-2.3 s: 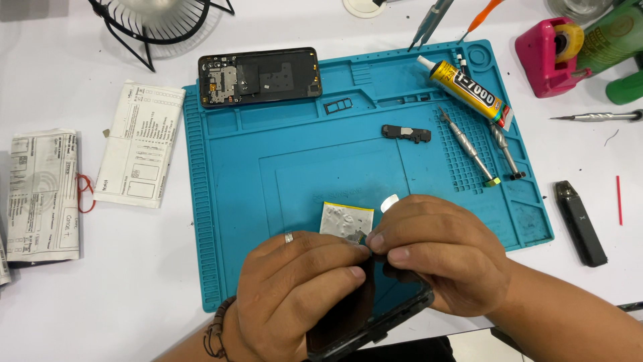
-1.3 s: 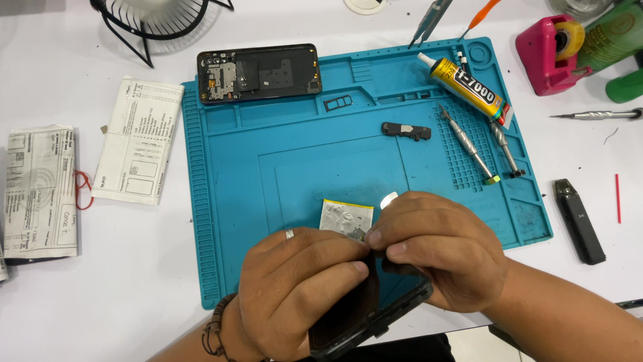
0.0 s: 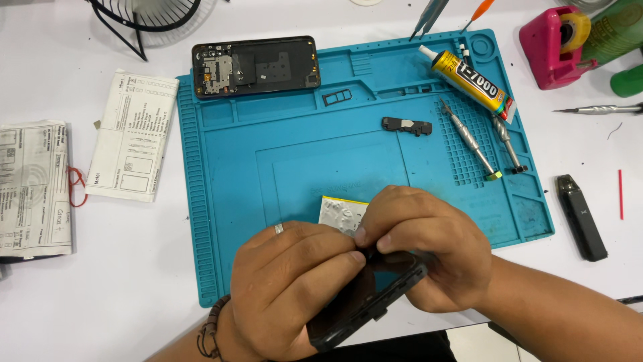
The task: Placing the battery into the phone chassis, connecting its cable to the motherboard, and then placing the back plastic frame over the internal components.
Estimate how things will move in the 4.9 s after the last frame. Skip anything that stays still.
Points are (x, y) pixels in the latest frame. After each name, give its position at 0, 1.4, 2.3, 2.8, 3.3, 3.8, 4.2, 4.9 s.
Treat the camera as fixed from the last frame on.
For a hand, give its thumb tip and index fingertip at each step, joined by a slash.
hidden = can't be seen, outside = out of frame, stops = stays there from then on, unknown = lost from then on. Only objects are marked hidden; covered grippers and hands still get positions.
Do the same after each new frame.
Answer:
phone chassis with screen and motherboard: (364, 296) (345, 252) (342, 233) (339, 227) (231, 164) (222, 157) (296, 171) (296, 155)
silver battery with yellow edges: (343, 217) (343, 217) (343, 217) (342, 228) (342, 236) (375, 209) (376, 142) (319, 176)
left hand: (354, 285)/(358, 259) (350, 259)/(349, 235) (348, 236)/(357, 217) (337, 217)/(342, 202) (202, 140)/(200, 107) (188, 141)/(177, 107) (263, 161)/(259, 126) (288, 183)/(259, 114)
right hand: (403, 262)/(386, 248) (378, 240)/(376, 227) (368, 226)/(369, 215) (370, 208)/(369, 207) (344, 273)/(337, 190) (380, 204)/(383, 201) (422, 177)/(414, 137) (355, 208)/(347, 191)

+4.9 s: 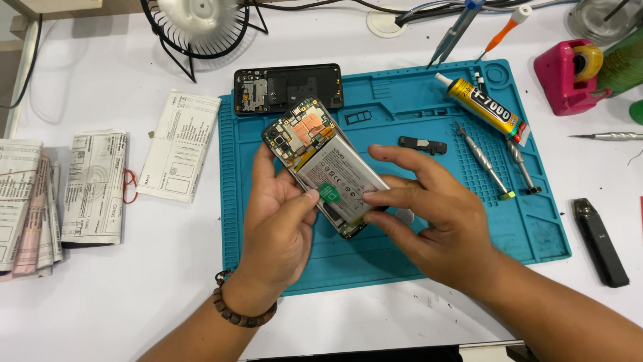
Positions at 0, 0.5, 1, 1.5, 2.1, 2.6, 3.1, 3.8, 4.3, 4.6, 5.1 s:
phone chassis with screen and motherboard: (321, 166) (329, 170) (327, 171) (326, 172) (330, 177) (337, 180) (339, 177) (352, 173) (341, 169) (355, 173) (350, 174)
silver battery with yellow edges: (342, 182) (346, 185) (342, 187) (342, 190) (344, 195) (353, 206) (358, 208) (374, 207) (383, 205) (371, 204) (363, 202)
left hand: (314, 190)/(292, 130) (321, 190)/(302, 134) (321, 185)/(304, 135) (315, 181)/(312, 138) (323, 186)/(320, 145) (328, 188)/(330, 150) (332, 190)/(343, 151) (346, 195)/(362, 148) (328, 184)/(333, 136) (337, 191)/(348, 141) (338, 194)/(349, 143)
right hand: (372, 214)/(366, 198) (369, 215)/(371, 186) (364, 213)/(366, 187) (379, 203)/(369, 190) (373, 203)/(374, 193) (372, 204)/(375, 176) (383, 202)/(386, 192) (398, 201)/(403, 191) (407, 200)/(411, 191) (393, 197)/(397, 187) (385, 199)/(390, 182)

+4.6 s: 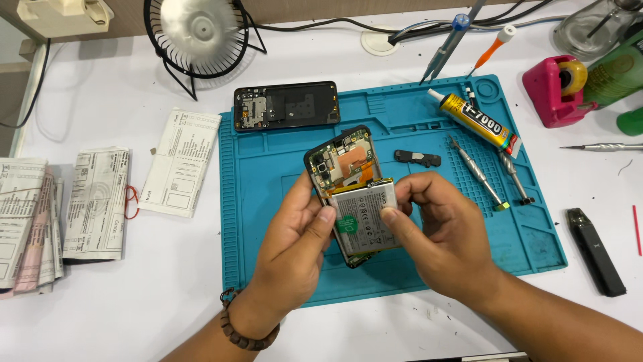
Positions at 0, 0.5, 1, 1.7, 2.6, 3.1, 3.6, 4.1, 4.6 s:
phone chassis with screen and motherboard: (350, 189) (345, 190) (350, 195) (356, 203) (362, 201) (367, 186) (363, 183) (385, 221) (387, 221)
silver battery with yellow edges: (366, 218) (359, 217) (358, 218) (357, 222) (363, 220) (368, 205) (365, 204) (380, 242) (382, 242)
left hand: (332, 207)/(343, 158) (333, 210)/(344, 160) (347, 219)/(351, 173) (342, 211)/(347, 168) (351, 219)/(361, 205) (356, 225)/(365, 207) (355, 230)/(363, 203) (371, 245)/(370, 229) (370, 246)/(370, 231)
right hand: (388, 211)/(391, 202) (380, 213)/(385, 197) (376, 214)/(393, 198) (381, 213)/(370, 206) (388, 217)/(375, 208) (391, 217)/(378, 211) (385, 233)/(377, 220) (404, 215)/(384, 202) (405, 217)/(386, 208)

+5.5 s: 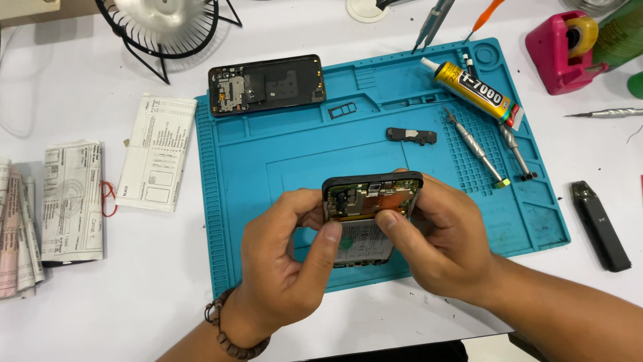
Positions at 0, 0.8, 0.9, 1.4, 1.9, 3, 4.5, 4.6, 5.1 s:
phone chassis with screen and motherboard: (366, 219) (360, 233) (362, 228) (356, 204) (348, 190) (333, 238) (318, 241) stops
silver battery with yellow edges: (363, 241) (355, 255) (359, 250) (357, 225) (351, 211) (341, 239) (329, 237) stops
black phone back cover: (266, 85) (266, 85) (266, 85) (266, 85) (266, 85) (263, 84) (299, 162) stops
black plastic motherboard frame with metal plate: (238, 89) (238, 89) (238, 89) (238, 89) (238, 89) (233, 91) (270, 167) (271, 169) (275, 171)
left hand: (332, 225)/(337, 204) (323, 223)/(326, 226) (328, 223)/(332, 219) (329, 212)/(338, 213) (318, 203)/(330, 208) (223, 125)/(215, 48) (265, 198)/(266, 141) (267, 202)/(267, 147) (260, 203)/(261, 153)
right hand: (387, 211)/(370, 206) (373, 230)/(363, 222) (378, 219)/(368, 217) (373, 201)/(352, 184) (372, 201)/(350, 181) (333, 251)/(329, 211) (326, 226)/(319, 186) (326, 210)/(320, 175) (324, 187)/(327, 191)

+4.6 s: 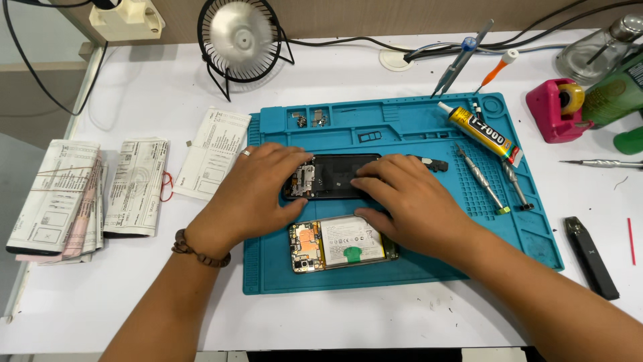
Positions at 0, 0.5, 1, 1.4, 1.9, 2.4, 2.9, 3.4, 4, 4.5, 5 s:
black plastic motherboard frame with metal plate: (308, 178) (309, 180) (310, 181) (307, 181) (313, 176) (307, 171) (310, 174) (297, 150) (302, 151) (329, 210) (316, 250)
left hand: (305, 202)/(311, 157) (299, 203)/(305, 161) (302, 203)/(309, 163) (300, 204)/(306, 157) (299, 204)/(299, 143) (298, 183)/(302, 157) (292, 169)/(301, 165) (282, 160)/(290, 158) (285, 157)/(290, 155) (303, 211)/(315, 207) (296, 260)/(302, 253)
right hand: (356, 213)/(354, 183) (354, 195)/(357, 198) (354, 196)/(357, 196) (328, 179)/(324, 159) (327, 161)/(316, 144) (323, 157)/(313, 156) (349, 170)/(340, 158) (340, 200)/(336, 161) (337, 199)/(337, 165) (343, 184)/(322, 188) (315, 231)/(311, 226)

